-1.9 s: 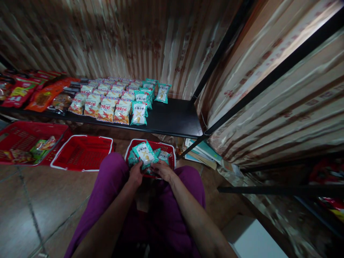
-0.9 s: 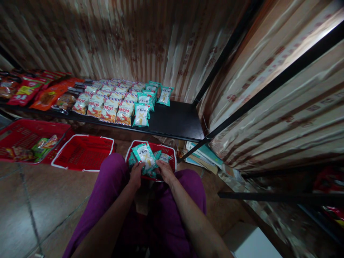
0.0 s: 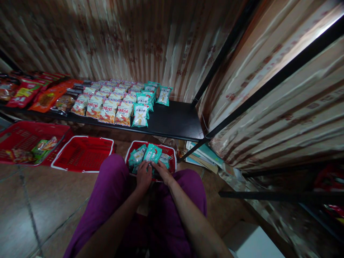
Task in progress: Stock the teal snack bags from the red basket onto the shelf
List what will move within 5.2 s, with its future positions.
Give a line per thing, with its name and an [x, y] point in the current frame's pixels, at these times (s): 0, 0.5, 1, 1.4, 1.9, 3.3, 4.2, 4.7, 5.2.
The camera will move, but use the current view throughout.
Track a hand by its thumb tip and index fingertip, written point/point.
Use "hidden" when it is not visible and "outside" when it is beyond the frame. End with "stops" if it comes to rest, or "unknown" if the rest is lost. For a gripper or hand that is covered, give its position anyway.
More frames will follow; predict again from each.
teal snack bag: [152, 156] [149, 160] [145, 164] [142, 160] [144, 158] [148, 160] [150, 159] stops
left hand: [151, 167]/[151, 162] [140, 159]/[140, 157] [137, 156]/[137, 156] [132, 155]/[133, 155] unknown
right hand: [153, 162]/[151, 161] [153, 162]/[152, 162] [150, 166]/[150, 166] [150, 168]/[149, 165] [151, 165]/[150, 163] [154, 162]/[156, 154] [152, 163]/[151, 159] [156, 161]/[154, 159] unknown

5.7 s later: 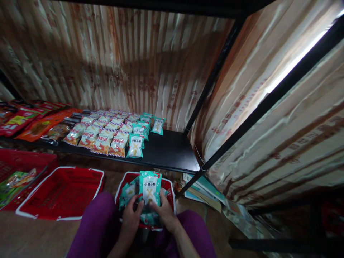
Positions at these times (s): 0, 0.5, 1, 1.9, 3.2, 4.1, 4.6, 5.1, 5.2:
teal snack bag: [150, 190] [165, 142] [162, 126] [160, 126] [158, 130] [158, 130] [159, 128] stops
left hand: [143, 199]/[140, 194] [157, 152]/[155, 145] [157, 136]/[157, 131] [158, 134]/[157, 130] [156, 190]/[162, 186] [160, 150]/[158, 144] [158, 135]/[155, 131] stops
right hand: [151, 201]/[152, 186] [164, 149]/[167, 144] [160, 131]/[165, 126] [160, 132]/[164, 128] [157, 191]/[155, 180] [170, 150]/[169, 146] [164, 134]/[166, 130] stops

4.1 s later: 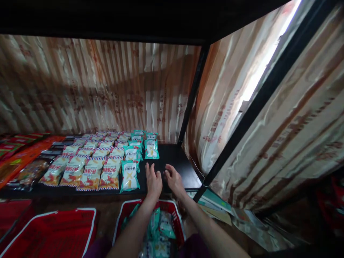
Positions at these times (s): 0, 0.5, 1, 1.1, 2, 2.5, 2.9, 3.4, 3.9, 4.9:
teal snack bag: [130, 176] [130, 176] [130, 176] [130, 176] [130, 176] [132, 165] [131, 166] stops
left hand: [156, 172]/[153, 165] [152, 153]/[148, 149] [152, 152]/[148, 147] [152, 152]/[148, 148] [134, 191]/[126, 179] [131, 180]/[130, 170] [131, 179]/[129, 167] [135, 170]/[128, 159] [136, 170]/[128, 159] [142, 234]/[138, 229]
right hand: [167, 170]/[165, 165] [158, 151]/[159, 146] [156, 152]/[157, 145] [156, 153]/[157, 146] [138, 169]/[140, 164] [134, 168]/[137, 160] [134, 169]/[139, 159] [164, 230]/[162, 217] [181, 231]/[176, 226] unknown

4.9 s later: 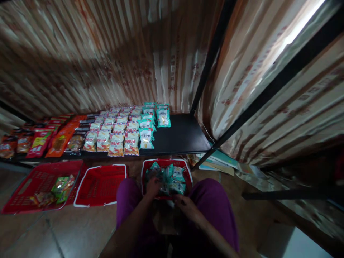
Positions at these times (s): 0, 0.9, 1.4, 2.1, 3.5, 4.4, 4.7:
left hand: [161, 180]/[158, 177] [121, 150]/[115, 146] [120, 150]/[114, 145] [120, 145]/[111, 139] [121, 145]/[116, 139] unknown

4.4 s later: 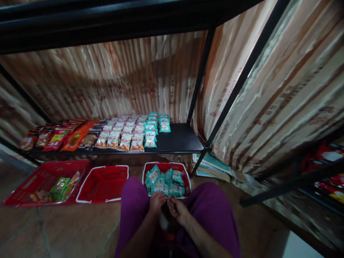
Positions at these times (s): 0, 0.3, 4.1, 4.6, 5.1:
teal snack bag: hidden hidden [176, 175] [179, 174] [172, 158]
right hand: [170, 198]/[172, 199] [169, 191]/[170, 191] [183, 168]/[182, 169] unknown

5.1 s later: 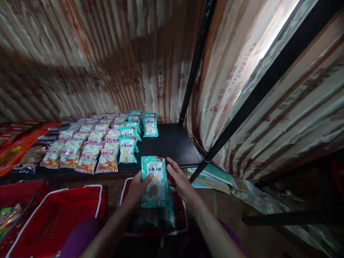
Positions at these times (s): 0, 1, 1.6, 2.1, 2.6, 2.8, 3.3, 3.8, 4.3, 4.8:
teal snack bag: [154, 182] [152, 156] [158, 156] [151, 144] [156, 143] [157, 144] [155, 144] [161, 139] [161, 144] [162, 139]
left hand: [155, 177]/[153, 176] [153, 145]/[151, 147] [156, 156]/[154, 155] [149, 145]/[148, 144] [153, 144]/[152, 144] [153, 144]/[153, 145] [153, 144]/[152, 145] [156, 148]/[155, 146] [153, 151]/[154, 149] [159, 151]/[158, 141]
right hand: [165, 167]/[164, 161] [165, 145]/[162, 144] [165, 142]/[163, 145] [158, 151]/[156, 148] [161, 156]/[161, 150] [161, 156]/[161, 150] [162, 153]/[160, 152] [164, 149]/[163, 147] [166, 146]/[164, 145] [165, 142]/[165, 140]

